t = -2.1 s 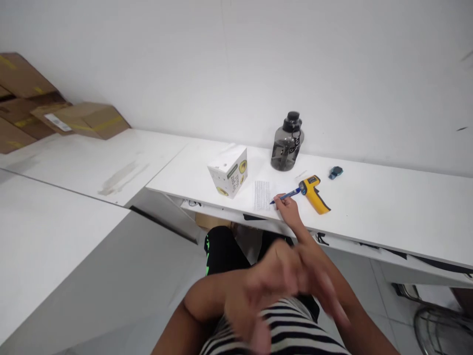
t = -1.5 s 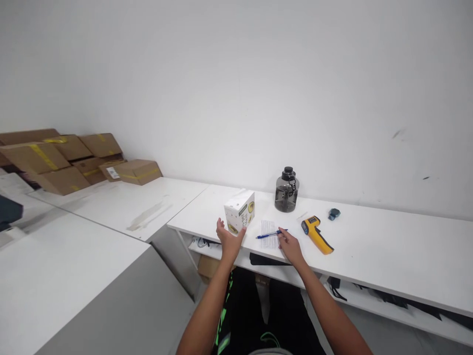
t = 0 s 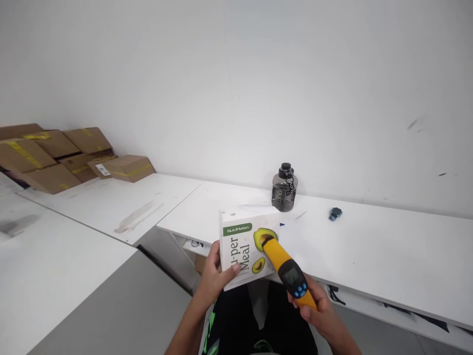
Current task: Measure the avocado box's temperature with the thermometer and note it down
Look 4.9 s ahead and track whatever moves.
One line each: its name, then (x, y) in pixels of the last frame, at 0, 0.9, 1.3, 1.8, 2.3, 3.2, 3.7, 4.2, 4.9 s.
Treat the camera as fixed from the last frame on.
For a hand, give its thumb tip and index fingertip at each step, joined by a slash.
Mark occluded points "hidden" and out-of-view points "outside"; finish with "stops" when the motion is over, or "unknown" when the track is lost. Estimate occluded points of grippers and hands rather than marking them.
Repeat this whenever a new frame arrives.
white avocado box: (249, 247) (248, 255) (248, 258) (251, 257) (252, 249) (248, 246) (249, 247) (247, 246) (227, 264)
yellow infrared thermometer: (290, 273) (281, 291) (287, 301) (291, 298) (293, 282) (294, 278) (294, 276) (292, 277) (278, 318)
left hand: (240, 261)/(231, 241) (236, 275)/(229, 249) (235, 279)/(229, 256) (235, 283)/(229, 247) (241, 281)/(233, 246) (240, 279)/(233, 246) (241, 278)/(233, 245) (239, 279)/(231, 245) (220, 300)/(234, 259)
right hand: (305, 309)/(287, 274) (299, 330)/(288, 275) (304, 336)/(294, 278) (311, 331)/(303, 265) (311, 318)/(301, 265) (309, 316)/(298, 290) (308, 313)/(298, 295) (306, 317)/(293, 284) outside/(280, 289)

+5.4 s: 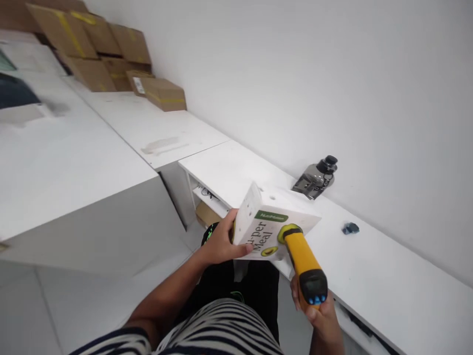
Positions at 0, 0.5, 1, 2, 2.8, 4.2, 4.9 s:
white avocado box: (273, 223) (272, 223) (272, 223) (259, 180) (255, 174) stops
yellow infrared thermometer: (296, 279) (305, 266) (308, 268) (329, 245) (335, 241) stops
blue pen: (294, 206) (294, 206) (294, 206) (294, 206) (285, 203) (299, 216) (299, 216)
left hand: (251, 249)/(248, 215) (251, 247)/(248, 216) (253, 249)/(250, 215) (254, 195)/(243, 184) (244, 186)/(232, 172) (270, 223)/(272, 215) (272, 221)/(274, 214)

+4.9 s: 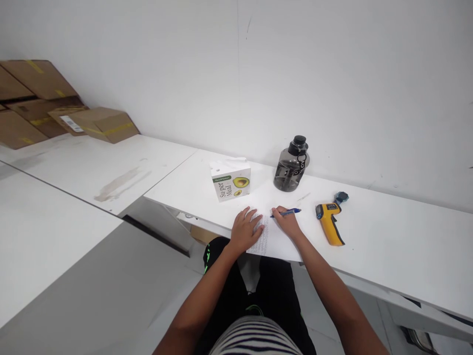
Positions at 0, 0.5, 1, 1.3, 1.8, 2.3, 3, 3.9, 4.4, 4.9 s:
white avocado box: (231, 180) (231, 180) (231, 180) (231, 180) (231, 180) (231, 180) (231, 180) (231, 180) (228, 197) (246, 220)
yellow infrared thermometer: (328, 221) (328, 221) (328, 221) (328, 221) (328, 221) (328, 221) (329, 221) (331, 215) (330, 234) (287, 259)
blue pen: (286, 212) (286, 213) (289, 213) (292, 212) (275, 210) (270, 205) (278, 216) stops
white sheet of paper with writing: (274, 239) (274, 239) (274, 239) (274, 239) (274, 239) (274, 239) (278, 256) (280, 238) stops
right hand: (273, 208)/(280, 218) (274, 209)/(279, 218) (275, 210)/(281, 219) (278, 205)/(280, 215) (280, 206)/(281, 198) (279, 205)/(277, 203) (314, 212)/(319, 207) (322, 219)/(328, 218) (320, 237)/(320, 232) (288, 288)/(281, 251)

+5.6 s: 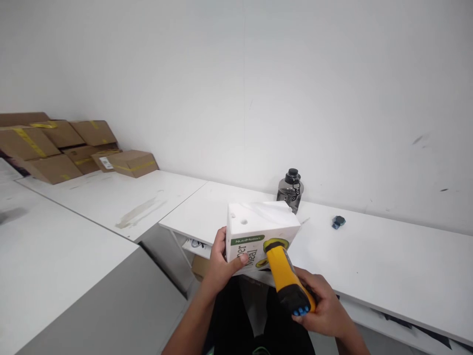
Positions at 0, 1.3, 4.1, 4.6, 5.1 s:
white avocado box: (259, 240) (243, 221) (242, 216) stops
yellow infrared thermometer: (287, 280) (292, 257) (328, 246) stops
left hand: (246, 253)/(235, 229) (241, 234)/(226, 225) unknown
right hand: (292, 314)/(282, 269) (282, 268)/(279, 256) (322, 256)/(333, 248) stops

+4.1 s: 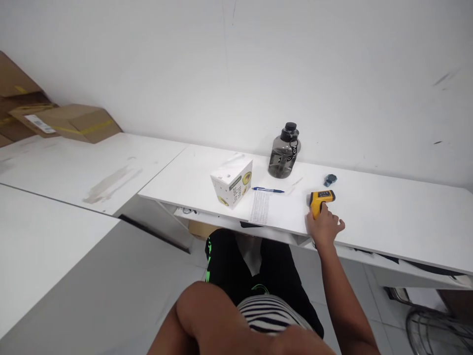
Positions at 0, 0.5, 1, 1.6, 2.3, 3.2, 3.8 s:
blue pen: (268, 189) (268, 189) (268, 189) (267, 184) (288, 190) (282, 190) (283, 189)
right hand: (312, 213)/(322, 205) (313, 212)/(323, 204) (312, 211)/(321, 204) (278, 191)/(274, 188) (275, 183)/(272, 188) (270, 188)/(271, 196) (271, 188)/(272, 196)

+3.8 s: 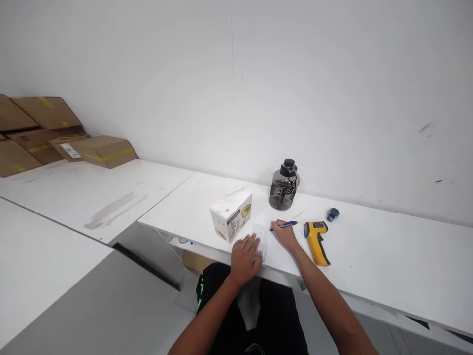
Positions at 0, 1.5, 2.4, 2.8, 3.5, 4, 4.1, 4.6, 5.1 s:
blue pen: (285, 226) (285, 226) (289, 225) (290, 227) (289, 231) (268, 232) (270, 236) (268, 229) (268, 229)
left hand: (258, 252)/(260, 239) (258, 252)/(261, 240) (259, 252)/(260, 239) (260, 252)/(261, 239) (258, 253)/(260, 232) (261, 253)/(262, 238) (261, 253)/(262, 239) (264, 257)/(262, 234) (268, 261)/(263, 232)
right hand: (272, 222)/(274, 231) (274, 221)/(278, 230) (281, 214)/(276, 219) (280, 215)/(276, 218) (278, 216)/(274, 217) (280, 232)/(278, 217) (282, 234)/(281, 220) (281, 237)/(273, 228) (295, 235)/(298, 222)

